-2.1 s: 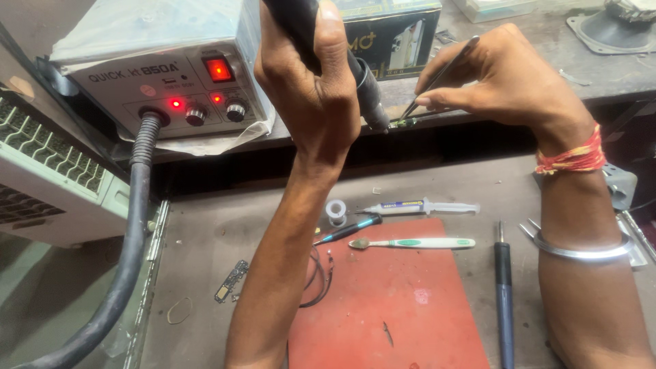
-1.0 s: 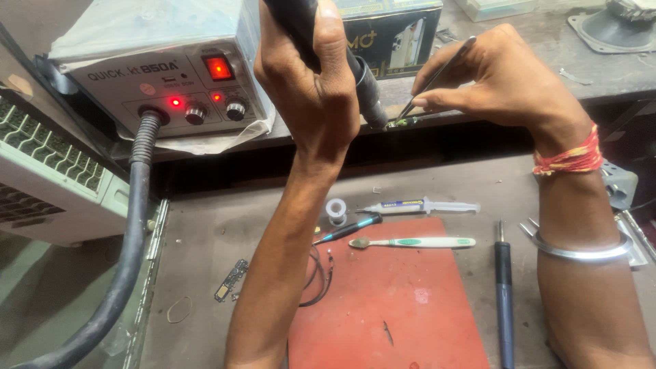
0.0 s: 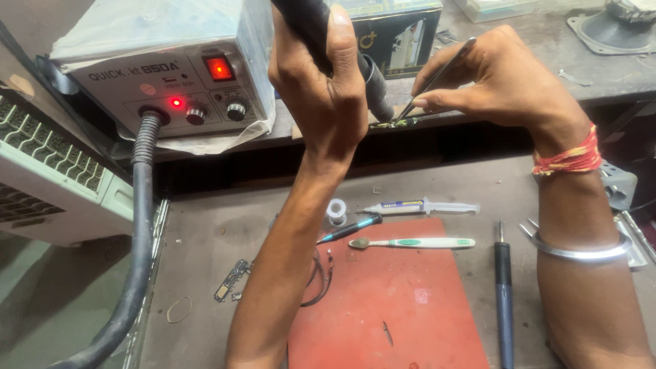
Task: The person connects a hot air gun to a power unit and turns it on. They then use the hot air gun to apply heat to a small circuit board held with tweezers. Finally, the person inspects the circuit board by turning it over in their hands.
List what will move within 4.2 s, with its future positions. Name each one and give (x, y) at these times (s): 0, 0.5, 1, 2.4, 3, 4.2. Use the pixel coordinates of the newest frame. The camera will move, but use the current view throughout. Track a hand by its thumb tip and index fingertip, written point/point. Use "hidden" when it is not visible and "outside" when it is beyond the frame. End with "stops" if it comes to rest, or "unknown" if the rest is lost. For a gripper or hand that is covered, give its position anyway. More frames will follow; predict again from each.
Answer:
black hot air gun with hose: (322, 39) (323, 41) (330, 45) (324, 43) (321, 39) (308, 34)
left hand: (336, 15)/(336, 14) (338, 20)/(338, 16) (347, 21)/(347, 23) (339, 21)/(334, 10) (340, 21)/(335, 11) (321, 9)/(323, 12)

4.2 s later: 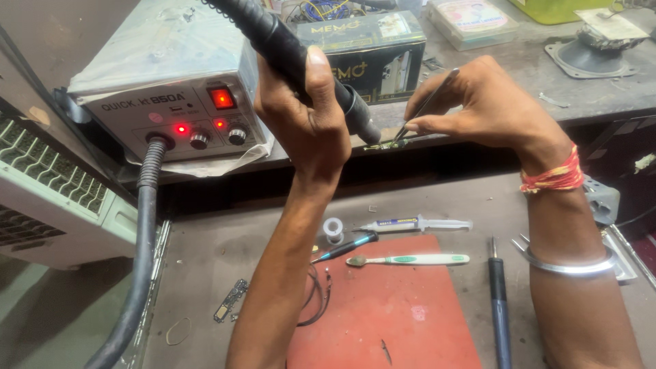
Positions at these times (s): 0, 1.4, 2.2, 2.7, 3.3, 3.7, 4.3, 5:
black hot air gun with hose: (303, 72) (294, 76) (292, 77) (243, 99) (247, 129) (254, 165) (250, 201) (252, 204)
metal tweezers: (427, 103) (422, 107) (435, 96) (441, 96) (425, 123) (444, 225) (398, 357) outside
left hand: (314, 52)/(316, 53) (304, 54)/(303, 46) (282, 52)/(287, 50) (203, 74)/(223, 78) (192, 112)/(216, 107) (200, 166)/(225, 148) (193, 210)/(228, 191) (193, 214)/(235, 200)
right hand: (412, 127)/(411, 111) (411, 129)/(410, 113) (420, 119)/(415, 103) (421, 116)/(418, 99) (404, 131)/(399, 112) (423, 181)/(419, 175) (418, 314)/(419, 312) (384, 326)/(371, 297)

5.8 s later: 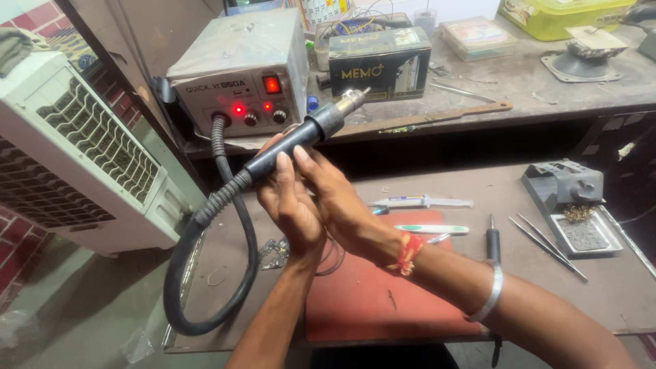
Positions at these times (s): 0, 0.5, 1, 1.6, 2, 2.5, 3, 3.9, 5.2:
black hot air gun with hose: (301, 136) (292, 123) (313, 130) (312, 137) (314, 132) (299, 113) (279, 90) (198, 78) (166, 81)
left hand: (281, 160)/(282, 136) (298, 159)/(262, 120) (293, 128)/(265, 93) (314, 136)/(272, 100) (313, 147)/(285, 108) (307, 185)/(309, 176) (278, 130)/(272, 117) (200, 122)/(175, 104) (177, 110)/(156, 96)
right hand: (303, 154)/(281, 154) (301, 117)/(283, 125) (307, 134)/(295, 136) (310, 140)/(300, 146) (311, 136)/(301, 146) (294, 117)/(282, 119) (275, 96)/(271, 99) (211, 118)/(212, 76) (196, 145)/(187, 126)

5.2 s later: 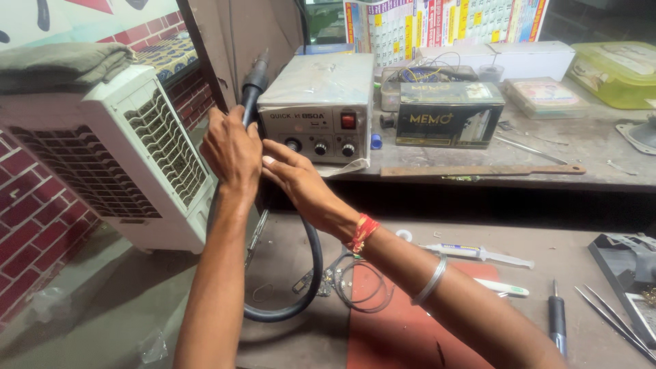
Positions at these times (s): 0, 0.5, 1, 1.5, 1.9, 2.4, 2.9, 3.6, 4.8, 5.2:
black hot air gun with hose: (250, 100) (246, 101) (245, 105) (244, 105) (239, 109) stops
small green circuit board: (462, 178) (462, 178) (462, 178) (462, 178) (462, 178) (462, 178) (456, 179) (457, 178) (461, 203) (460, 205)
left hand: (252, 127)/(237, 112) (252, 133)/(235, 116) (252, 137)/(236, 122) (259, 143)/(239, 131) (309, 150)/(303, 148) (408, 166)/(401, 166) (442, 190)/(443, 175) (437, 178)/(441, 180) (449, 201)/(447, 193) (451, 205)/(448, 199)
right hand: (269, 162)/(260, 143) (266, 162)/(260, 148) (268, 165)/(261, 151) (277, 158)/(269, 142) (320, 156)/(313, 144) (413, 171)/(408, 163) (474, 186)/(474, 172) (469, 185)/(467, 178) (479, 206)/(475, 196) (475, 205)/(472, 196)

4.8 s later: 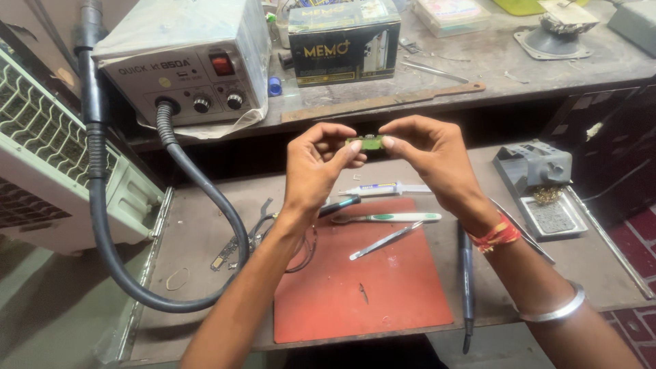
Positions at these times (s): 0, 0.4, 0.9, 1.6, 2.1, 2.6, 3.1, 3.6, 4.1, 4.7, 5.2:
small green circuit board: (369, 144) (368, 147) (367, 144) (363, 148) (367, 151) (371, 155) (371, 158) (373, 158) (372, 159) (369, 155) (369, 152)
left hand: (356, 145)/(353, 135) (358, 148)/(355, 142) (355, 156)/(353, 145) (359, 159)/(347, 142) (362, 161)/(337, 143) (362, 164)/(329, 142) (363, 166)/(327, 143) (364, 165)/(324, 148) (363, 166)/(323, 150) (363, 165)/(328, 140) (362, 166)/(326, 140)
right hand: (386, 144)/(382, 134) (380, 144)/(377, 135) (377, 151)/(374, 137) (380, 159)/(381, 139) (381, 164)/(387, 142) (384, 167)/(394, 149) (383, 170)/(395, 147) (384, 168)/(394, 148) (383, 169)/(393, 149) (385, 167)/(389, 143) (437, 151)/(440, 170)

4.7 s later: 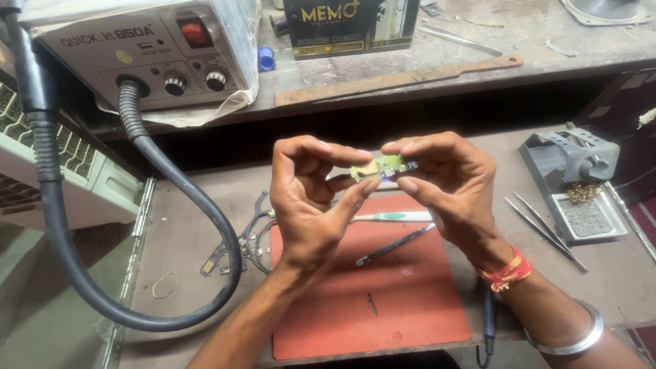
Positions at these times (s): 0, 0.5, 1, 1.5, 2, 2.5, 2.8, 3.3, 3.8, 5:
left hand: (373, 180)/(330, 148) (372, 181)/(326, 149) (374, 182)/(332, 149) (376, 183)/(354, 140) (380, 187)/(376, 157) (379, 185)/(374, 161) (379, 184)/(374, 158) (375, 181)/(371, 154) stops
right hand: (402, 181)/(408, 151) (469, 161)/(471, 184) (457, 135)/(428, 151) (419, 156)/(420, 181) (417, 156)/(417, 185) (413, 159)/(416, 187) (413, 158)/(412, 186) (411, 154)/(411, 185) (408, 159)/(403, 184) (415, 164)/(415, 165)

